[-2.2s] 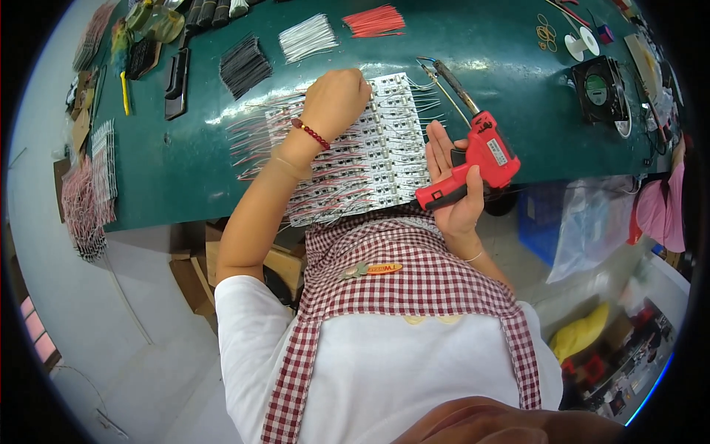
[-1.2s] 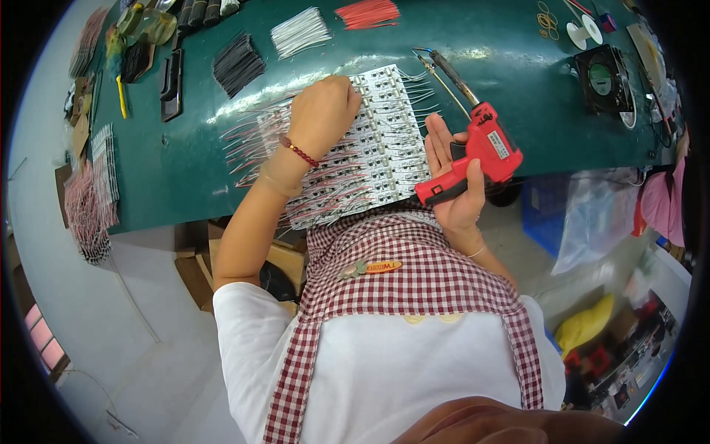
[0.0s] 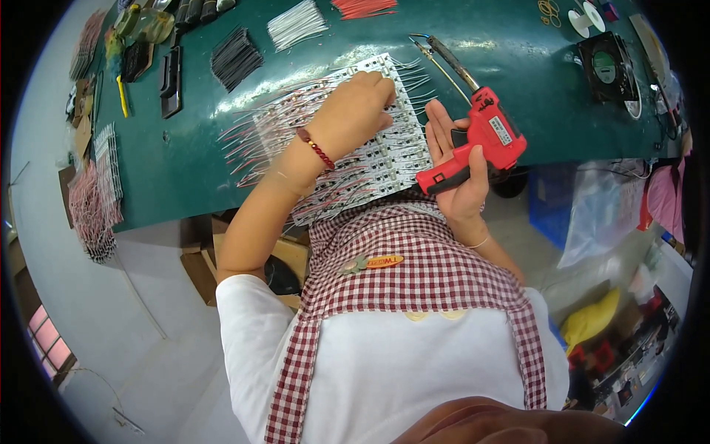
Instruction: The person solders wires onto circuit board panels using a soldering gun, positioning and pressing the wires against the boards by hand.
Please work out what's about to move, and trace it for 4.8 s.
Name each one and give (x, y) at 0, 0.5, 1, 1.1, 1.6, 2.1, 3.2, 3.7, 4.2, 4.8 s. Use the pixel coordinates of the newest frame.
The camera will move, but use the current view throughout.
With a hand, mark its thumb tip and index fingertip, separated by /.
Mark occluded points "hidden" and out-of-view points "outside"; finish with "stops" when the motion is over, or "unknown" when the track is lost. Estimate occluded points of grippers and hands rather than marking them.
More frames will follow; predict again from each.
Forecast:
left hand: (385, 109)/(381, 98) (373, 104)/(368, 94) (359, 108)/(360, 94) (386, 115)/(384, 105) (360, 120)/(350, 123) (396, 123)/(387, 121) (395, 141)/(392, 136) (383, 140)/(372, 142) (405, 151)/(399, 143) (360, 152)/(353, 150)

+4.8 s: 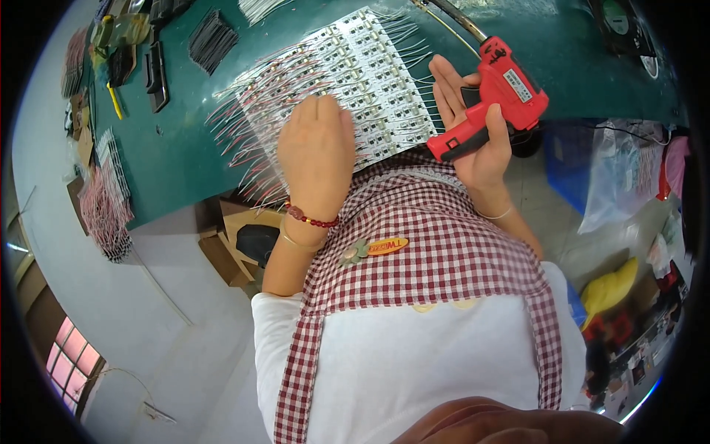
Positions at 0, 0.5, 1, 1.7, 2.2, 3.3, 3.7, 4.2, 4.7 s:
left hand: (354, 118)/(345, 117) (361, 135)/(368, 131) (397, 121)/(389, 123) (411, 140)/(405, 137) (375, 147)/(371, 144) (372, 164)/(383, 146) (375, 168)/(377, 150) (373, 179)/(382, 156) (390, 177)/(393, 162)

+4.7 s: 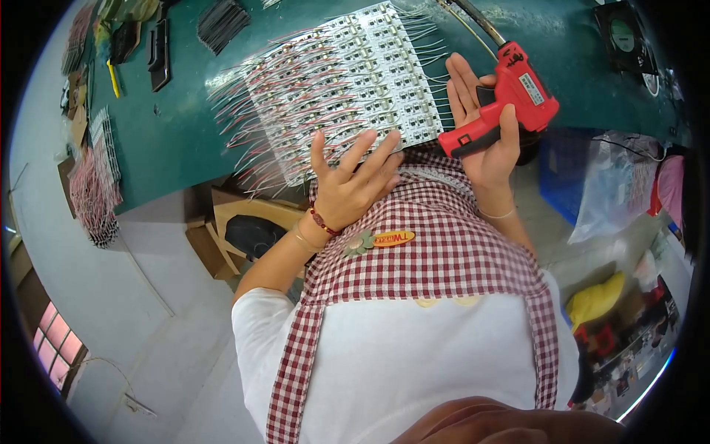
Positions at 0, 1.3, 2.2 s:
red soldering gun: (521, 92) (600, 105) (604, 114)
left hand: (393, 169)/(398, 155) outside outside
right hand: (514, 102)/(484, 74) (595, 120)/(572, 81) (596, 125)/(571, 83)

